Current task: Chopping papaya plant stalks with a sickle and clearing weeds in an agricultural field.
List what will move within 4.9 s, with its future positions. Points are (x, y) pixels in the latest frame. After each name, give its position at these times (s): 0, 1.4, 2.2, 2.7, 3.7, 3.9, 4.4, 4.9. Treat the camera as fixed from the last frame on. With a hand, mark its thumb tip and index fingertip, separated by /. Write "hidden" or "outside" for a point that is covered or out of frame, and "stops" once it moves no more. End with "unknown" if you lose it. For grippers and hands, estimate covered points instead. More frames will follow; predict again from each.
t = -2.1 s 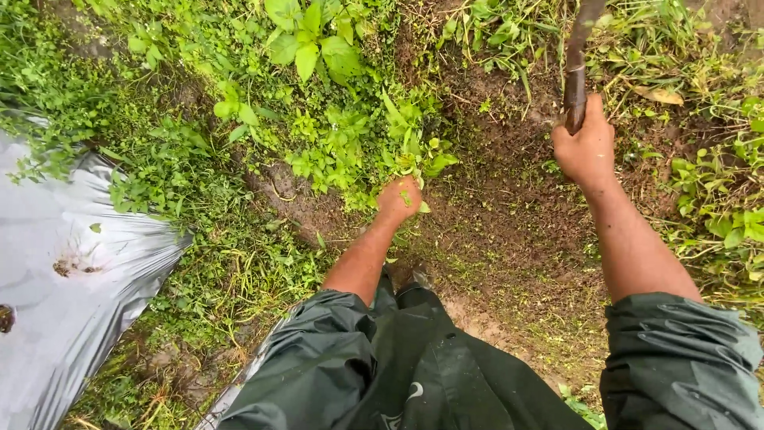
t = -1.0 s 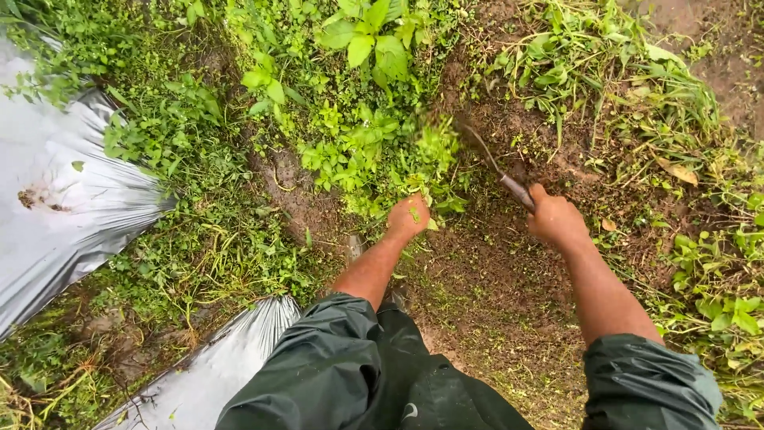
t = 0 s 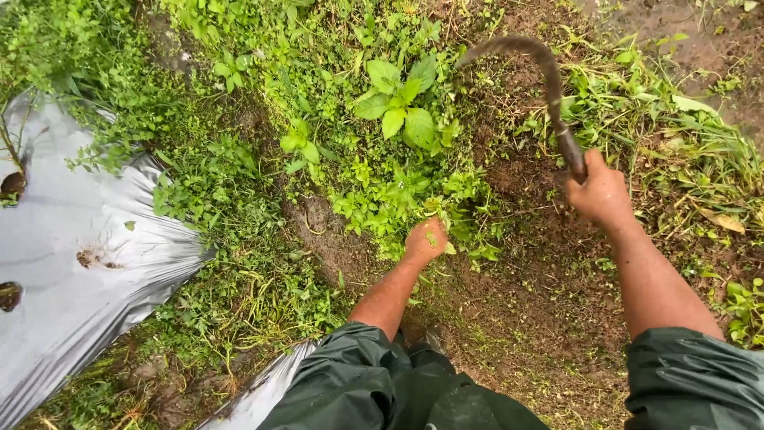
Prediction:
curved sickle with wooden handle: (554, 105) outside (463, 26) outside (480, 133) (493, 53) (532, 58) (509, 155)
bunch of leafy green weeds: (437, 211) (418, 191) (416, 191) (413, 191) (411, 196) (412, 196) (413, 195) (412, 218)
left hand: (440, 232)/(438, 216) (425, 215)/(431, 207) (424, 204)/(423, 209) (423, 206)/(421, 212) (419, 215)/(421, 207) (418, 222)/(424, 210) (418, 220)/(422, 205) (418, 237)/(416, 234)
right hand: (569, 184)/(574, 176) (511, 78)/(520, 64) (493, 105)/(499, 90) (482, 93)/(487, 77) (524, 146)/(511, 146) (521, 129)/(520, 124) (535, 151)/(540, 136) (557, 209)/(562, 193)

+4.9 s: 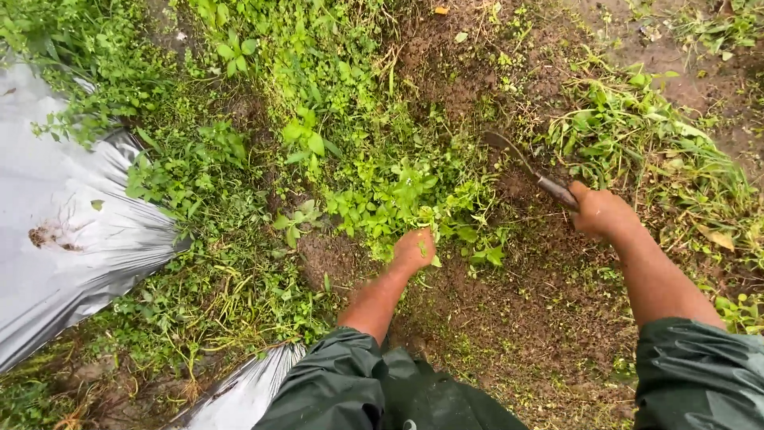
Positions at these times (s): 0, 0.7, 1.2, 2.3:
curved sickle with wooden handle: (529, 167) (536, 240) (573, 298) (524, 296)
bunch of leafy green weeds: (424, 221) (423, 283) (444, 303) (465, 240)
left hand: (429, 240)/(425, 238) (431, 303)/(427, 300) (460, 325)/(449, 321) (465, 261)/(460, 261)
right hand: (572, 222)/(577, 208) (561, 302)/(570, 290) (545, 362)/(555, 365) (540, 363)/(545, 352)

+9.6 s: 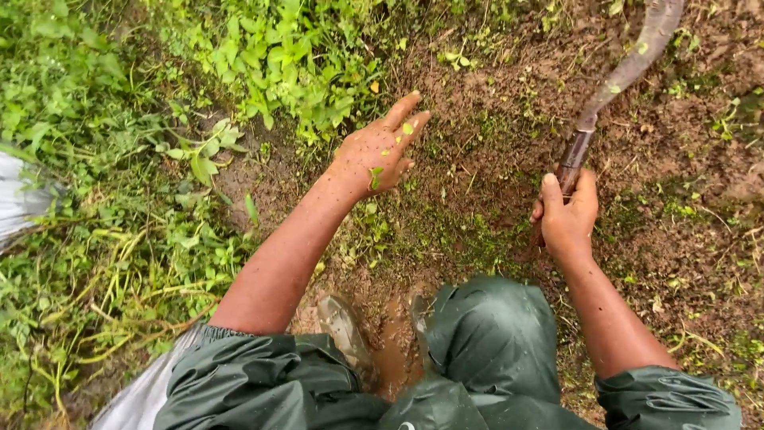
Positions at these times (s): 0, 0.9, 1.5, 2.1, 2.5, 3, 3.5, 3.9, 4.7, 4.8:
curved sickle with wooden handle: (597, 105) (608, 62) (585, 66) outside outside outside outside (542, 2) outside (534, 29)
small handful of green weed sprigs: hidden hidden hidden hidden (405, 10) (405, 10) (405, 10) (405, 10) (413, 21) (415, 23)
left hand: (411, 163)/(425, 115) (414, 23)/(425, 20) (409, 114)/(427, 105) (401, 128)/(414, 95) (404, 109)/(415, 77) (401, 118)/(410, 73) (393, 118)/(398, 60) (403, 79)/(412, 8) (409, 52)/(418, 36) (405, 55)/(418, 39)
right hand: (551, 177)/(551, 176) (562, 164)/(566, 160) (553, 160)/(557, 165) (596, 56)/(596, 64) (555, 48)/(560, 52) (565, 14)/(572, 16) (514, 63)/(523, 64) (518, 97)/(526, 101) (554, 83)/(558, 87) (526, 121)/(535, 123)

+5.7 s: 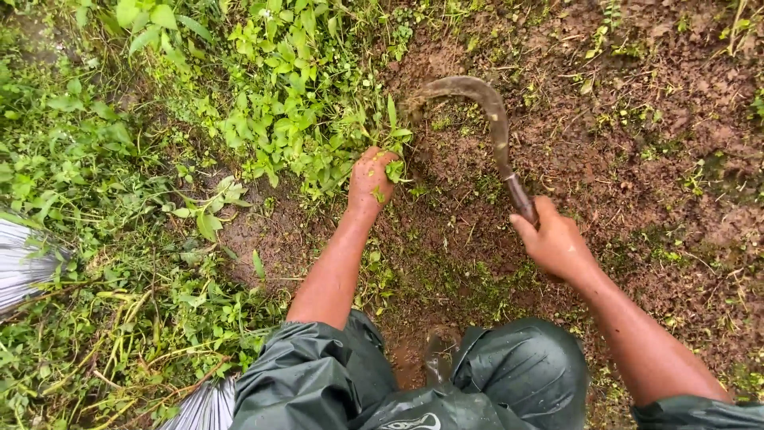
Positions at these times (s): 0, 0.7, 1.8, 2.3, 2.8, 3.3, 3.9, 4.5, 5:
curved sickle with wooden handle: (500, 149) (562, 88) (432, 164) (431, 141) (499, 76) (506, 65) (401, 143) (414, 126) (474, 56)
small handful of green weed sprigs: (392, 153) (389, 182) (373, 179) (370, 176) (364, 177) (365, 176) (356, 176) stops
left hand: (379, 179)/(394, 162) (378, 202)/(389, 187) (365, 196)/(377, 178) (360, 195)/(372, 175) (356, 194)/(365, 178) (355, 195)/(366, 175) (350, 194)/(358, 180) stops
right hand: (519, 221)/(526, 221) (516, 167)/(522, 166) (472, 222)/(483, 215) (460, 213)/(473, 207) (481, 153)/(489, 152) (476, 138)/(483, 139) (439, 198)/(448, 190) (448, 191)/(459, 185) (460, 137)/(470, 137)

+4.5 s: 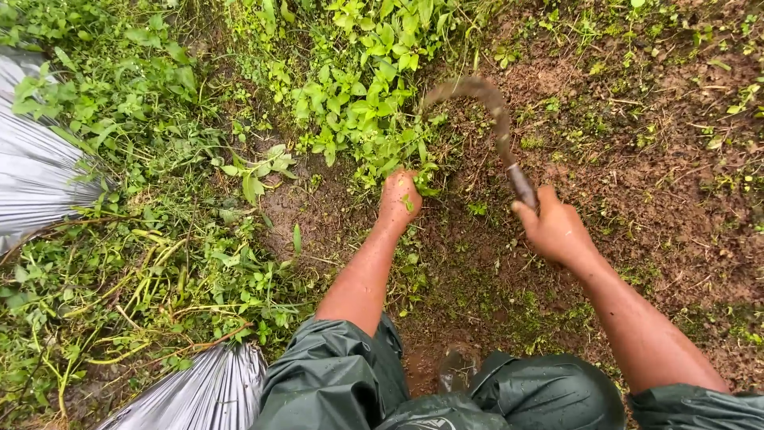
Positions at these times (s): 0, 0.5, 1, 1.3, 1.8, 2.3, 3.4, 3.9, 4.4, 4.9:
curved sickle with wooden handle: (503, 141) (597, 85) (614, 118) (640, 98) (629, 65) (656, 51) (557, 91) (577, 60) (598, 25) (563, 55)
left hand: (407, 194)/(415, 181) (405, 194)/(414, 180) (405, 194)/(415, 178) (407, 196)/(419, 176) (403, 194)/(413, 175) (406, 190)/(414, 177) (403, 190)/(414, 173) (402, 193)/(412, 174) (398, 193)/(405, 171) (394, 193)/(406, 165)
right hand: (523, 215)/(534, 211) (555, 164)/(563, 166) (579, 199)/(586, 200) (589, 169)/(594, 172) (577, 138)/(583, 142) (589, 129)/(598, 127) (543, 173)/(554, 174) (545, 141)/(555, 141) (547, 106)/(555, 107) (534, 129)/(543, 128)

